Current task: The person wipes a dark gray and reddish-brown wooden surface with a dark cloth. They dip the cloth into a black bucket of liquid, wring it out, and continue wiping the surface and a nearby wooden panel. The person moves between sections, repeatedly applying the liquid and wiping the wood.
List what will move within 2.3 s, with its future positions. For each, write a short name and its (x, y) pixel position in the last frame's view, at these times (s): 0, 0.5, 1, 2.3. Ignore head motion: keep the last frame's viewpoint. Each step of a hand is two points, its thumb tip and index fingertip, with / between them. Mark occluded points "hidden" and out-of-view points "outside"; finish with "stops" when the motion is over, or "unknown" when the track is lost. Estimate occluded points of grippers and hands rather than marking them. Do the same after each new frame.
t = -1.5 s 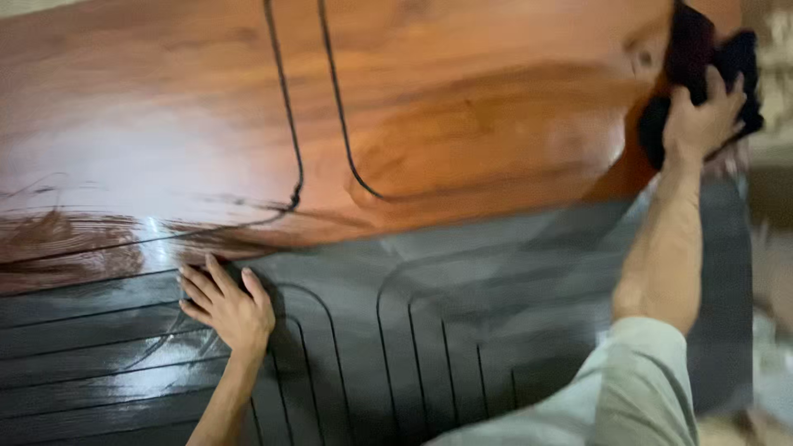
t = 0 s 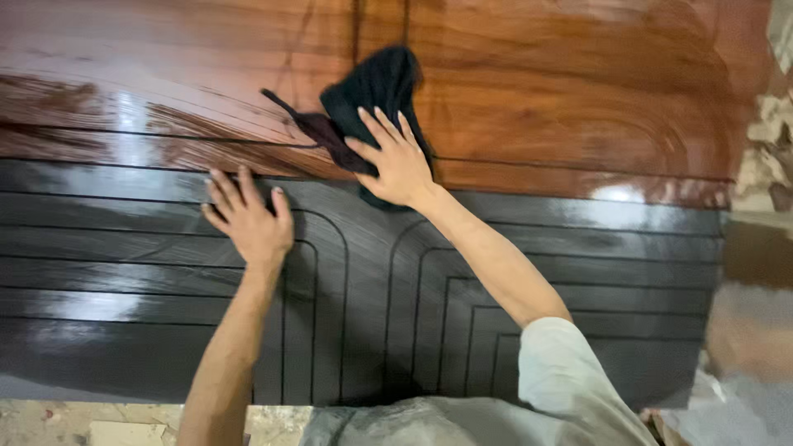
dark cloth: (372, 114) (356, 90) (338, 65) hidden
left hand: (278, 192)/(241, 166) (286, 205)/(248, 181) (292, 187)/(252, 164) outside

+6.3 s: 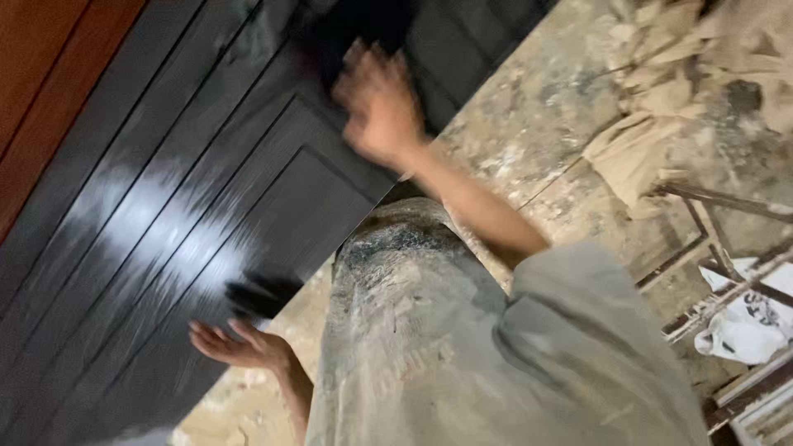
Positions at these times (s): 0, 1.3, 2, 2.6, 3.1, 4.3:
dark cloth: (359, 43) outside (264, 112) (46, 410) hidden outside
left hand: (233, 319)/(193, 330) (343, 217)/(319, 214) (314, 310)/(297, 318) (335, 422)/(340, 416) outside outside
right hand: (347, 118)/(336, 77) outside (282, 148)/(256, 128) (100, 424)/(63, 427) unknown

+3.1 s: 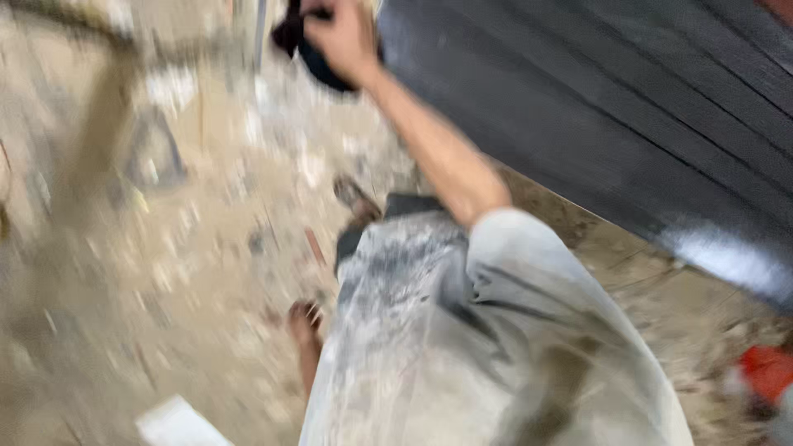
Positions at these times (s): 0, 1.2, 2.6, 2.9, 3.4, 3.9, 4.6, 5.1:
left hand: (298, 294)/(299, 288) outside outside outside outside outside unknown

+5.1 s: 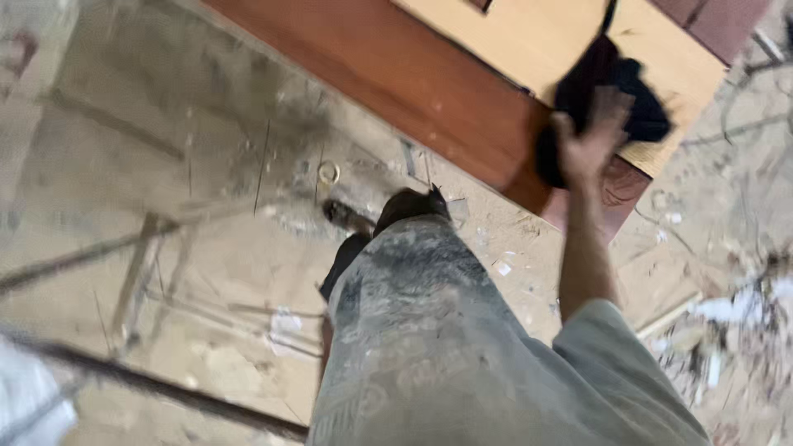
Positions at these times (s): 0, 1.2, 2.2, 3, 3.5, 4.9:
dark cloth: (603, 105) (632, 189) outside outside outside (337, 51)
left hand: (327, 305)/(327, 305) outside outside outside outside outside
right hand: (555, 116)/(605, 89) (611, 187)/(637, 184) (377, 56)/(387, 28) outside (285, 47)/(298, 17) (276, 30)/(301, 32)

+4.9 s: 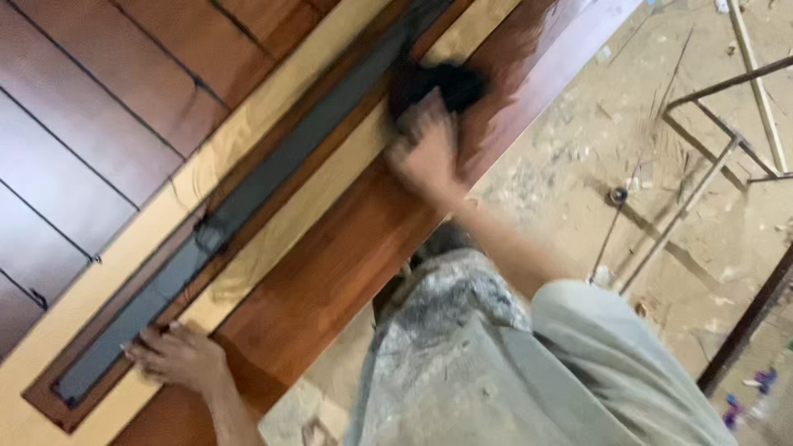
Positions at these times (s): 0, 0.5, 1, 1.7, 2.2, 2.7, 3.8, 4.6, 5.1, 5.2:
dark cloth: (434, 97) (423, 249) (687, 194) (737, 87) outside outside outside outside outside outside
left hand: (175, 324)/(146, 333) (325, 241)/(315, 217) outside outside outside outside outside outside outside outside
right hand: (397, 151)/(405, 129) (449, 251)/(436, 236) (705, 206)/(702, 193) (751, 95)/(746, 88) outside outside outside outside outside outside

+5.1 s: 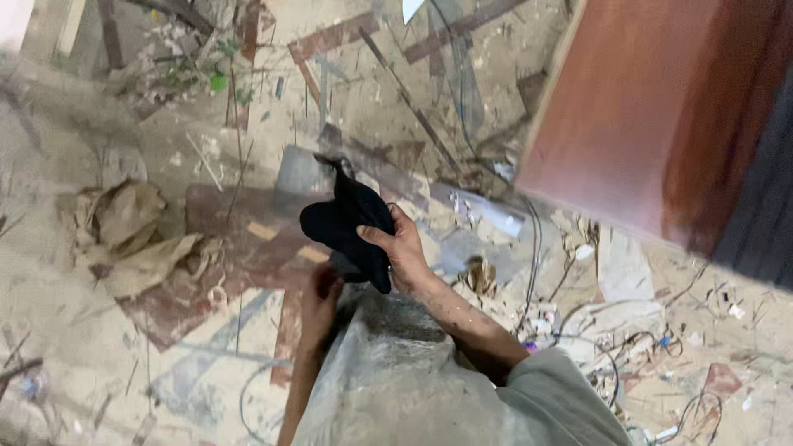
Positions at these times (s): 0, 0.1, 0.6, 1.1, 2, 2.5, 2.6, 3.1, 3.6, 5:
dark cloth: (351, 229) (349, 189) outside outside outside outside outside outside outside outside
left hand: (341, 280)/(331, 261) (333, 235)/(313, 209) outside outside outside outside outside outside outside outside
right hand: (362, 230)/(369, 218) (352, 179)/(358, 169) outside outside outside outside outside outside outside outside

